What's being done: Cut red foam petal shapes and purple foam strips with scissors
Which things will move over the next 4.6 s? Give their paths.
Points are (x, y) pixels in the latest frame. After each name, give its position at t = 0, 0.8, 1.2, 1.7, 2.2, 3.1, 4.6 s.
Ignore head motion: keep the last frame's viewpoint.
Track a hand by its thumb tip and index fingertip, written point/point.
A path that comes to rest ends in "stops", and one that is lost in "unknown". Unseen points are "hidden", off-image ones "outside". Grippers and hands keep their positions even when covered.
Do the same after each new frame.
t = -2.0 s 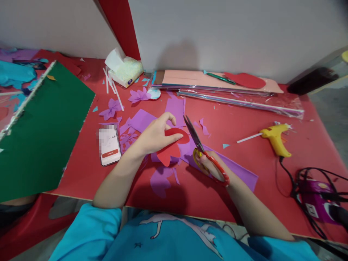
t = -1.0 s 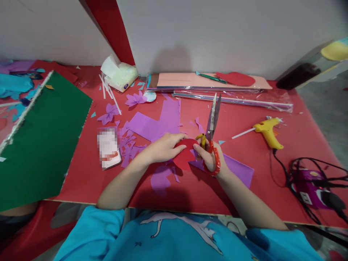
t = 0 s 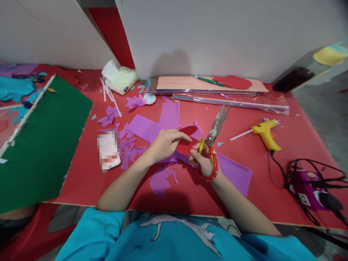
scissors with red and yellow handles: (209, 143) (212, 142) (207, 143) (209, 144) (212, 145) (194, 147) (197, 148)
red foam petal shape layered on purple foam: (186, 141) (184, 154) (183, 150) (184, 149) (185, 148) (170, 129) (185, 133)
left hand: (181, 137)/(192, 139) (182, 147)/(191, 152) (177, 143)/(188, 148) (184, 147)/(190, 147) (181, 148)/(191, 146) (170, 133)/(176, 126) (184, 136)/(190, 128)
right hand: (191, 149)/(193, 152) (194, 145)/(196, 148) (188, 150)/(194, 149) (190, 149)/(194, 149) (191, 149)/(194, 151) (198, 155)/(184, 162) (204, 157)/(188, 159)

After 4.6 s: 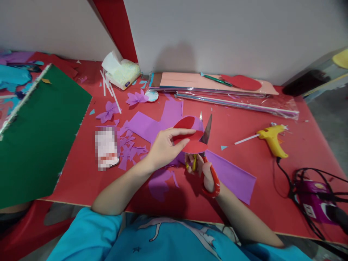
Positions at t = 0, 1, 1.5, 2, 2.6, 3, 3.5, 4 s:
red foam petal shape layered on purple foam: (189, 136) (189, 136) (189, 136) (185, 135) (181, 135) (180, 135) (178, 135) (174, 136)
left hand: (188, 139)/(195, 131) (189, 140)/(196, 131) (188, 140)/(196, 131) (184, 139)/(192, 132) (179, 139)/(190, 132) (179, 138)/(188, 131) (177, 139)/(186, 122) (173, 140)/(184, 121)
right hand: (209, 162)/(190, 163) (207, 162)/(192, 164) (210, 162)/(190, 162) (207, 162)/(190, 164) (206, 163)/(188, 166) (207, 164)/(190, 168) (206, 163)/(197, 170) (202, 163)/(196, 171)

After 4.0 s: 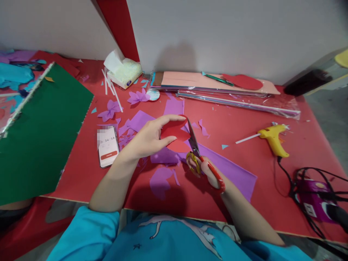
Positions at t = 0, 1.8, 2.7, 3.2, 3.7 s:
scissors with red and yellow handles: (196, 151) (219, 142) (220, 149) (218, 148) (220, 152)
red foam petal shape layered on purple foam: (176, 134) (184, 160) (188, 152) (186, 155) (186, 157)
left hand: (175, 138)/(186, 119) (181, 161)/(203, 143) (182, 152)/(181, 150) (182, 154)/(183, 150) (182, 155)/(180, 156)
right hand: (204, 161)/(197, 170) (197, 154)/(204, 155) (198, 149)/(206, 152) stops

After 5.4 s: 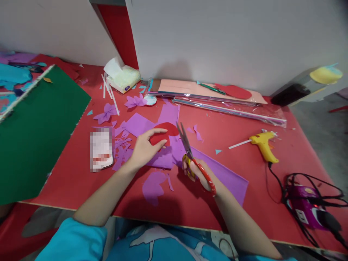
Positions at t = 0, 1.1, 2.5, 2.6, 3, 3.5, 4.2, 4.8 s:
red foam petal shape layered on purple foam: (163, 133) (170, 114) (176, 126) stops
left hand: (166, 140)/(166, 131) (173, 122)/(172, 110) (179, 133)/(178, 122) (179, 133)/(177, 122) (178, 133)/(177, 122) (178, 134)/(178, 122) (178, 134)/(178, 121) (178, 134)/(180, 120)
right hand: (190, 162)/(187, 171) (194, 168)/(175, 167) (187, 164)/(176, 164) (186, 163)/(177, 164) (187, 163)/(183, 171) (190, 165)/(184, 173) (191, 165)/(188, 175) unknown

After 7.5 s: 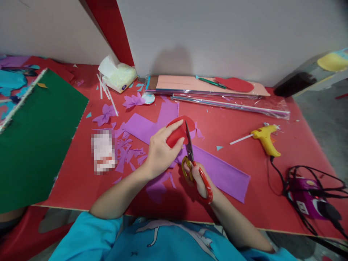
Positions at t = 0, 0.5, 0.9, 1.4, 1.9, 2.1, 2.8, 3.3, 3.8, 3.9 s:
scissors with red and yellow handles: hidden hidden hidden (191, 155) (219, 150) (218, 151) (201, 157) (204, 155) stops
red foam petal shape layered on purple foam: (179, 130) (179, 130) (179, 130) (173, 125) (185, 150) (184, 155) (180, 175) (181, 171) (179, 167) (179, 167)
left hand: (181, 138)/(183, 121) (181, 138)/(183, 120) (181, 138)/(183, 120) (177, 134)/(174, 115) (187, 157)/(187, 141) (185, 161)/(185, 146) (181, 162)/(181, 162) (180, 158)/(180, 162) (182, 164)/(180, 151) (181, 163)/(181, 150)

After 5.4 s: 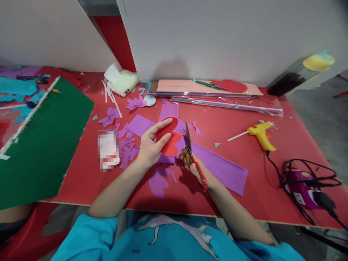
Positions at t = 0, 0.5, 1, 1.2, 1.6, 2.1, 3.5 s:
red foam petal shape layered on purple foam: (169, 138) (176, 138) (180, 143) (182, 143) (184, 146) (185, 148) (179, 140)
left hand: (171, 135)/(170, 120) (176, 136)/(178, 119) (180, 140)/(187, 123) (182, 141)/(189, 125) (184, 143)/(190, 127) (181, 142)/(191, 127) (175, 134)/(180, 125)
right hand: (188, 163)/(181, 159) (196, 168)/(177, 164) (199, 168)/(178, 168) (199, 168)/(177, 167) (198, 166)/(178, 170) (196, 165)/(180, 171) unknown

